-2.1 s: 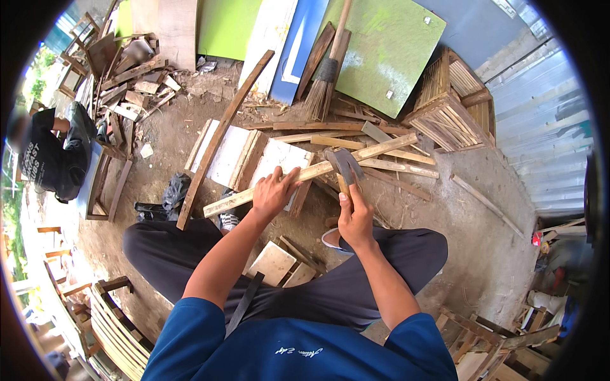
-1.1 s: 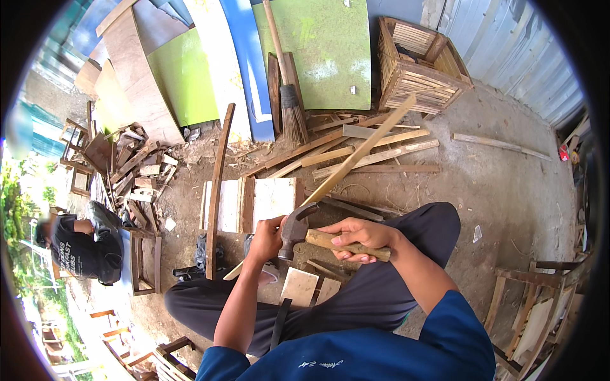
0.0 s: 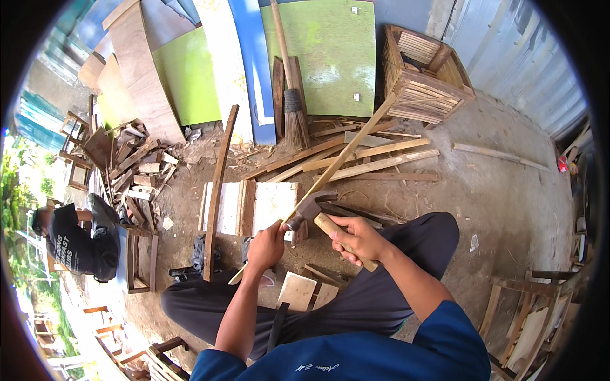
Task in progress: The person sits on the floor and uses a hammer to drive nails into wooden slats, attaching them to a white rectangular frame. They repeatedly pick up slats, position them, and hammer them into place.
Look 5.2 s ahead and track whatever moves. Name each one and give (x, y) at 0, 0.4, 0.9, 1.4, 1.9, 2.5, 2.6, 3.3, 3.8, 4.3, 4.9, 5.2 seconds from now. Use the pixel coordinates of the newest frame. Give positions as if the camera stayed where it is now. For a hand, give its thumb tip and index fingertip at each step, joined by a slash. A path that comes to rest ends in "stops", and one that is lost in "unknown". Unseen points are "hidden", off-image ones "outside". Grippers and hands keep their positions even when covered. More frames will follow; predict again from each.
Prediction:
claw hammer with wooden handle: (327, 225) (324, 221) (323, 220) (322, 228) (323, 220) (326, 221) (323, 219) (340, 196) (336, 203) (358, 201) (373, 192) (371, 192)
long pale wooden slat: (321, 182) (317, 180) (317, 178) (322, 173) (322, 172) (326, 173) (306, 177) (285, 140) (297, 144) (298, 147) (297, 168) (271, 170)
left hand: (284, 225)/(282, 225) (281, 219)/(276, 222) (281, 217)/(275, 219) (280, 224)/(274, 225) (270, 224)/(264, 236) (275, 222)/(269, 233) (281, 218)/(277, 233) (301, 194)/(301, 205) (321, 177)/(318, 183) (329, 186)/(324, 193) (297, 200)/(316, 200) (289, 192)/(290, 184)
right hand: (331, 235)/(321, 221) (330, 236)/(321, 213) (328, 235)/(321, 210) (327, 243)/(319, 216) (328, 241)/(323, 211) (327, 240)/(324, 211) (324, 238)/(321, 207) (344, 218)/(343, 187) (344, 223)/(338, 194) (354, 210)/(362, 188) (367, 200)/(375, 181) (366, 201)/(374, 181)

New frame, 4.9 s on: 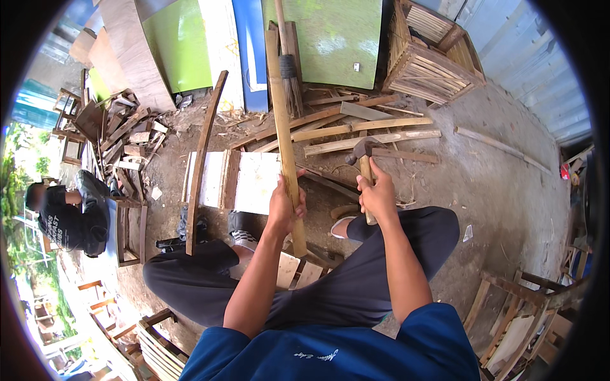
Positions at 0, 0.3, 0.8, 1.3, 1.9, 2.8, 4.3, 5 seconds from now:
claw hammer with wooden handle: (366, 170) (364, 169) (367, 168) (366, 168) (369, 171) (326, 199) (323, 196) (333, 205)
long pale wooden slat: (284, 138) (255, 139) (241, 183) (237, 192) (232, 191) (230, 192) (230, 191) (236, 194)
left hand: (282, 173)/(303, 173) (273, 164)/(275, 156) (266, 177)/(254, 177) (276, 181)/(274, 191) (287, 188)/(282, 178) (294, 189)/(285, 178) stops
right hand: (359, 178)/(370, 158) (358, 179)/(369, 158) (361, 177)/(371, 157) (360, 178)/(370, 159) (362, 177)/(370, 161) (324, 207)/(319, 215) (320, 202)/(319, 210) (328, 213)/(323, 219)

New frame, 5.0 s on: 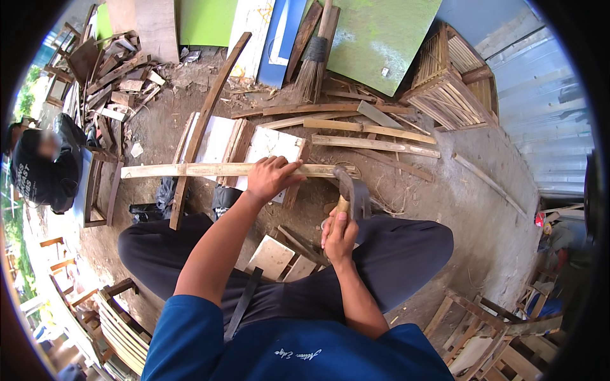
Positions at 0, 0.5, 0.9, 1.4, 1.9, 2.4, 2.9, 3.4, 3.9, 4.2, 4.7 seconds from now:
claw hammer with wooden handle: (344, 204) (348, 204) (338, 196) (337, 190) (340, 191) (364, 207) (336, 232) (343, 233) (353, 220) (360, 212) (367, 195)
long pale wooden slat: (238, 170) (237, 167) (233, 166) (233, 165) (235, 167) (264, 149) (289, 183) (289, 185) (285, 180) (298, 167) (294, 159)
left hand: (303, 179)/(300, 163) (302, 179)/(300, 162) (301, 178)/(299, 162) (301, 177)/(299, 161) (301, 176)/(299, 158) (301, 138)/(292, 142) (319, 178)/(294, 189) (323, 183)/(299, 190) (318, 176)/(295, 191) (306, 169)/(294, 182) (301, 156)/(287, 166)
right hand: (340, 212)/(329, 216) (342, 209)/(331, 213) (333, 203)/(325, 210) (334, 197)/(325, 206) (338, 198)/(325, 206) (368, 222)/(354, 214) (348, 240)/(324, 237) (353, 240)/(330, 238) (362, 230)/(340, 220) (366, 229)/(348, 216) (367, 210)/(358, 210)

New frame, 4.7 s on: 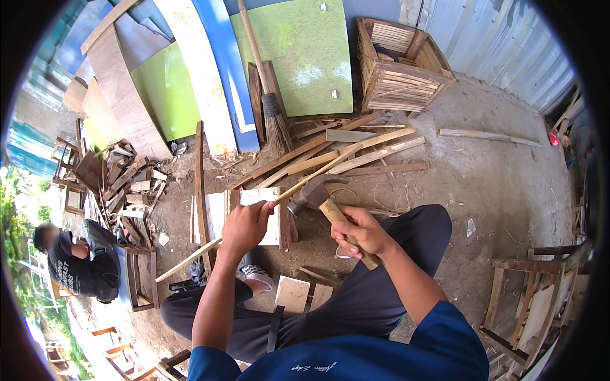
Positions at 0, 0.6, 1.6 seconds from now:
claw hammer with wooden handle: (332, 211) (350, 179) (326, 209)
long pale wooden slat: (269, 207) (291, 196) (306, 165)
left hand: (270, 203)/(268, 214) (291, 197)/(287, 211) (323, 175)/(316, 177)
right hand: (335, 224)/(331, 227) (341, 189)/(332, 170) (325, 223)/(327, 201)

